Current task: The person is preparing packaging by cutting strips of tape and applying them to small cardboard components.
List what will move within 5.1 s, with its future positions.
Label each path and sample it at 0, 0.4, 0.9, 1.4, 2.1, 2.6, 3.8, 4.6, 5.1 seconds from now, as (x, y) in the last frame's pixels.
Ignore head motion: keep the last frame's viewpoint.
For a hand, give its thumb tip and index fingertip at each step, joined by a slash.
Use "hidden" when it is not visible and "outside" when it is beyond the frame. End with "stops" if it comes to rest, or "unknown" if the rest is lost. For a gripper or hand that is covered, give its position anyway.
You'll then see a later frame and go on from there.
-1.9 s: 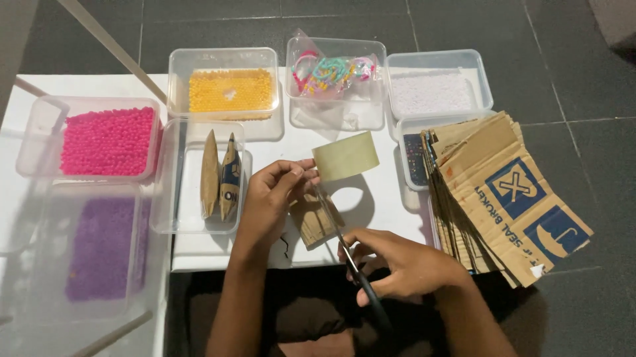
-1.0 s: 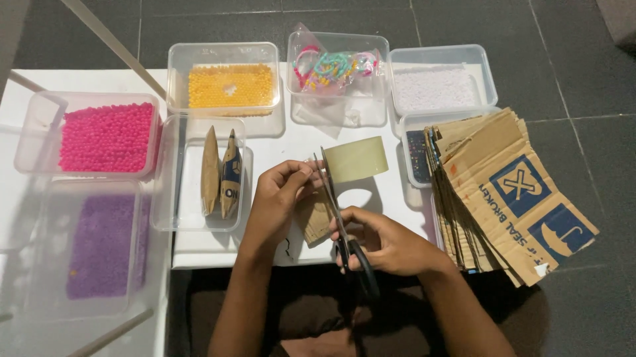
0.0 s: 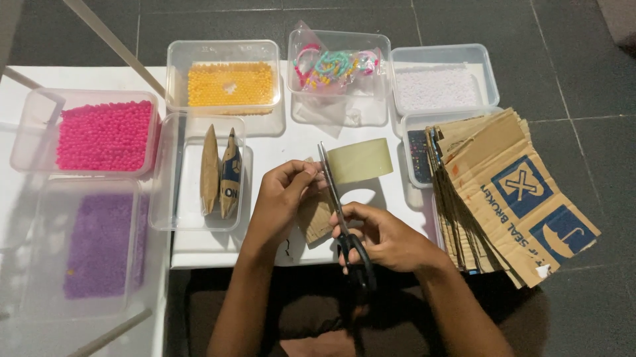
black-handled scissors: (341, 219) (345, 212) (348, 208) (349, 213) (357, 204) stops
small folded cardboard piece: (316, 214) (316, 214) (316, 214) (316, 214) (316, 214) (316, 214) (322, 197) (341, 212) (345, 223)
left hand: (313, 170)/(318, 176) (310, 168)/(315, 176) (310, 170)/(315, 176) (311, 174)/(313, 179) (309, 182)/(311, 180) (336, 208)/(336, 207) (317, 186)/(291, 154) (334, 202)/(345, 187) (339, 210)/(349, 205)
right hand: (345, 257)/(332, 224) (347, 252)/(336, 217) (344, 257)/(339, 210) (341, 247)/(353, 200) (365, 236)/(372, 212) (351, 211)/(344, 199) (377, 195)/(375, 193) (389, 189)/(386, 188) (380, 190)/(380, 190)

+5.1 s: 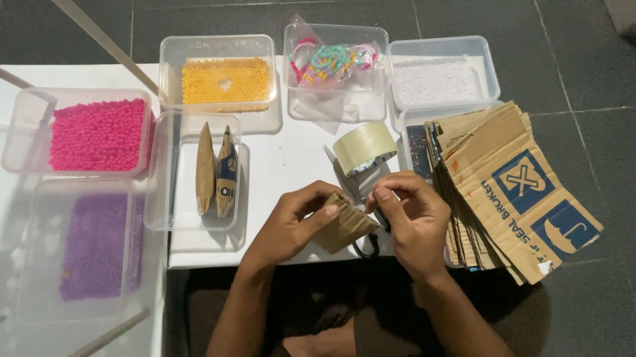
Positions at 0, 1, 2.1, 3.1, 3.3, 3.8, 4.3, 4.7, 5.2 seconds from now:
left hand: (337, 208)/(347, 203) (348, 212)/(338, 198) (345, 206)/(338, 195) (335, 200)/(342, 178) (330, 195)/(340, 176) (340, 223)/(351, 202) (338, 224)/(350, 204) (339, 229)/(343, 201) (340, 235)/(351, 210)
right hand: (379, 187)/(379, 187) (368, 194)/(368, 192) (365, 201)/(363, 200) (341, 210)/(340, 212) (336, 220)/(359, 189) (349, 227)/(349, 210) stops

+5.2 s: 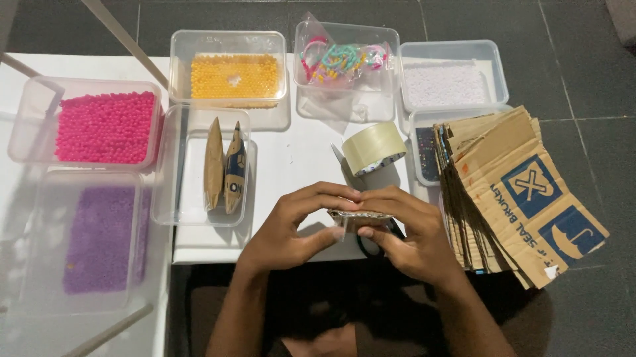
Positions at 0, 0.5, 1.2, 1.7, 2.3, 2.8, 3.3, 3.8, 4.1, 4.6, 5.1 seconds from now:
roll of clear tape: (374, 148) (374, 148) (374, 148) (374, 148) (374, 148) (371, 162) (366, 176) (362, 179) (358, 183) (359, 188) (364, 183)
small folded cardboard piece: (360, 220) (362, 225) (361, 218) (362, 217) (337, 203) (315, 184) stops
left hand: (348, 233)/(358, 208) (348, 225)/(342, 230) (368, 231)/(361, 199) (351, 205)/(359, 196) (336, 203)/(329, 169) (315, 176)/(298, 141) (336, 185)/(330, 172) (326, 182)/(325, 181) (320, 184)/(322, 189) (312, 185)/(318, 196) (308, 183)/(315, 191)
right hand: (357, 228)/(354, 211) (348, 228)/(344, 219) (364, 221)/(361, 209) (358, 219)/(357, 204) (359, 212)/(373, 181) (371, 188)/(379, 176) (367, 202)/(366, 205) (362, 204)/(363, 212) (362, 207)/(362, 213) (372, 209)/(383, 203) (386, 207)/(404, 198)

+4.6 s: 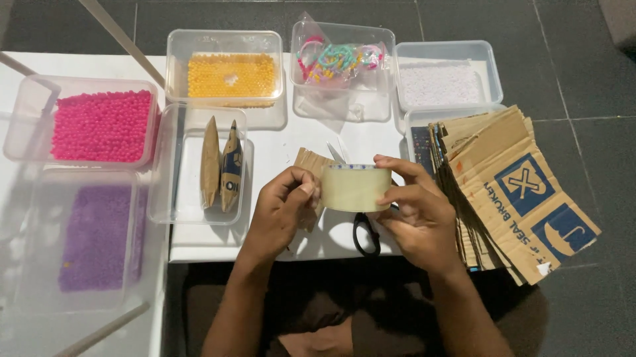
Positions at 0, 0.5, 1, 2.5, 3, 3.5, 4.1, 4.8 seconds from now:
black-handled scissors: (363, 213) (363, 213) (363, 213) (352, 254) (351, 251) (341, 238) (337, 227) (335, 222)
roll of clear tape: (356, 187) (360, 182) (339, 150) (345, 150) (345, 152) (349, 155) (353, 158) (354, 159)
left hand: (310, 184)/(316, 196) (304, 183)/(312, 190) (299, 168)/(304, 176) (294, 166)/(302, 172) (292, 167)/(304, 170) (295, 163)/(303, 172) (300, 169)/(308, 176) (304, 168)/(313, 176)
right hand: (369, 208)/(379, 202) (382, 206)/(400, 197) (369, 213)/(386, 189) (356, 290)/(344, 257) (358, 290)/(342, 255) (344, 272)/(331, 242) (344, 256)/(326, 235) (342, 250)/(324, 230)

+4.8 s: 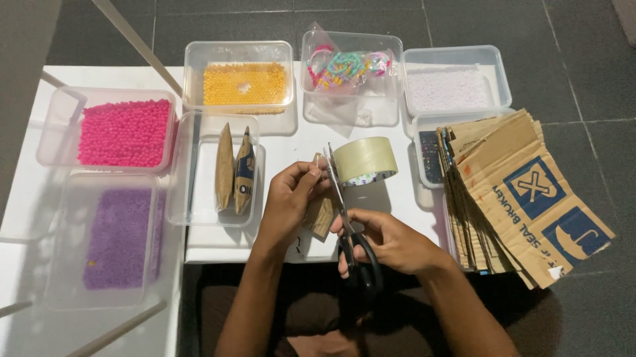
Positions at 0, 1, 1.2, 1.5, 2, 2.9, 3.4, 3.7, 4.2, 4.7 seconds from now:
black-handled scissors: (347, 221) (367, 210) (365, 208) (367, 213) (365, 205) stops
roll of clear tape: (365, 161) (378, 154) stops
small folded cardboard piece: (320, 205) (320, 205) (320, 205) (320, 205) (320, 205) (320, 205) (327, 189) (325, 198) (334, 201) (343, 204)
left hand: (316, 170)/(325, 178) (318, 180)/(323, 186) (319, 184)/(320, 185) (312, 181)/(315, 183) (326, 187)/(327, 188) (337, 190)/(352, 180) (331, 191)/(308, 158) (327, 210)/(308, 161) (337, 211)/(331, 178) (347, 220)/(329, 180)
right hand: (353, 250)/(336, 231) (350, 247)/(370, 210) (347, 248)/(367, 204) (351, 237)/(376, 211) (367, 223)/(374, 204) (349, 200)/(353, 179) (366, 193)/(373, 193) (375, 193)/(380, 192) (392, 232)/(368, 200) (380, 226)/(352, 196)

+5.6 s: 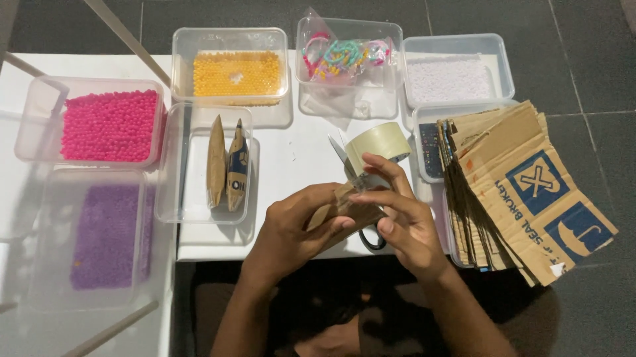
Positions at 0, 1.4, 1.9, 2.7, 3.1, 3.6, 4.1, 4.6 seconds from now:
small folded cardboard piece: (343, 208) (347, 214) (353, 219) (354, 221) (360, 224) (364, 234) (361, 235) (354, 234)
left hand: (355, 221)/(338, 203) (360, 223)/(355, 216) (365, 231)/(348, 217) (360, 218)/(353, 209) (361, 221)/(359, 214) (367, 233)/(364, 220) (357, 231)/(369, 216) (356, 237)/(353, 222)
right hand: (378, 225)/(349, 197) (371, 207)/(376, 199) (377, 199)/(379, 204) (377, 203)/(377, 210) (380, 205)/(378, 215) (370, 213)/(374, 224) (366, 220)/(369, 225) (360, 221)/(366, 214)

